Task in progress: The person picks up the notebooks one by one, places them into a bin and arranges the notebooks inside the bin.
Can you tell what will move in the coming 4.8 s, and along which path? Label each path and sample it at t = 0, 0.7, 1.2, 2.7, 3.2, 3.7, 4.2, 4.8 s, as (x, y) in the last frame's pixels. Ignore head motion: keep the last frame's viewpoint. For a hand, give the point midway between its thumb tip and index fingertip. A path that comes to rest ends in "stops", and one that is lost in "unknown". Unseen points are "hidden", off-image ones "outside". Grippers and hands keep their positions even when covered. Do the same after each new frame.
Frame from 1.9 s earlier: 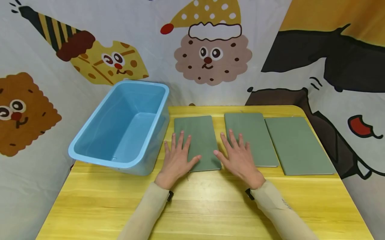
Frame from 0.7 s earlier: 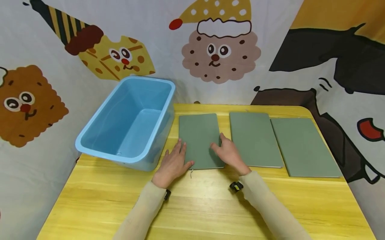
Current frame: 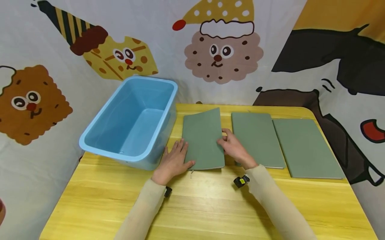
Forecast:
green notebook: (204, 140) (215, 136) (220, 131) (180, 114) (148, 111) (139, 116) (143, 125) (147, 133)
left hand: (192, 152) (201, 146) (172, 126) (99, 128) (99, 130) unknown
right hand: (221, 134) (236, 129) (245, 127) (212, 110) (175, 103) (151, 103) (148, 105) (189, 115)

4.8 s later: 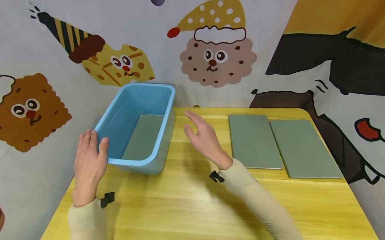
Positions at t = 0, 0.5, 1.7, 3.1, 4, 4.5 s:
right hand: (185, 118) (221, 126) (259, 140) (256, 140) (261, 136) (260, 134)

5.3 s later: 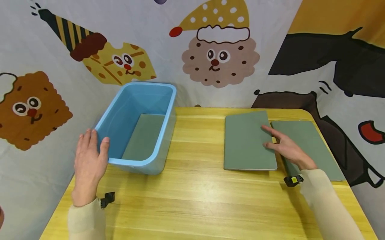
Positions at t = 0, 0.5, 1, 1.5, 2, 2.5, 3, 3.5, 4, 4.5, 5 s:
green notebook: (249, 141) (248, 140) (244, 133) (222, 120) (179, 114) (153, 113) (141, 119) (137, 123) (142, 137) stops
left hand: (99, 134) (99, 134) (106, 127) (103, 127) (101, 126) unknown
right hand: (265, 134) (266, 131) (266, 125) (249, 115) (207, 106) (174, 104) (156, 107) (148, 109) (145, 109) (168, 117) (204, 129)

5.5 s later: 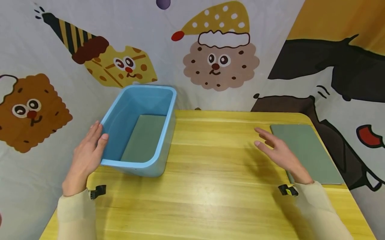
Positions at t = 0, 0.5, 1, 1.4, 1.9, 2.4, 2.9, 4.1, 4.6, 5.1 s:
green notebook: (305, 153) (305, 153) (305, 153) (303, 153) (295, 154) (287, 155) (288, 154) (289, 156) (287, 155) (281, 151)
right hand: (257, 136) (294, 139) (312, 144) (313, 148) (304, 153) (298, 153) (298, 151) (309, 145) (309, 143) (308, 140)

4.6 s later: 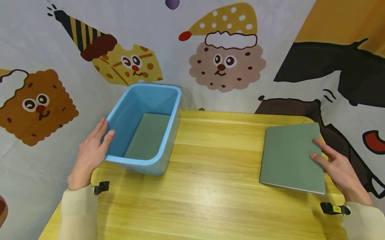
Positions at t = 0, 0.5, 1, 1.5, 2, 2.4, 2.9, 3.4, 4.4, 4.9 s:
green notebook: (292, 157) (288, 152) (278, 148) (264, 148) (239, 142) (212, 132) (183, 119) (161, 116) (141, 121) (135, 123)
right hand: (314, 147) (313, 143) (306, 139) (291, 138) (268, 130) (243, 119) (211, 107) (188, 101) (161, 104) (153, 105)

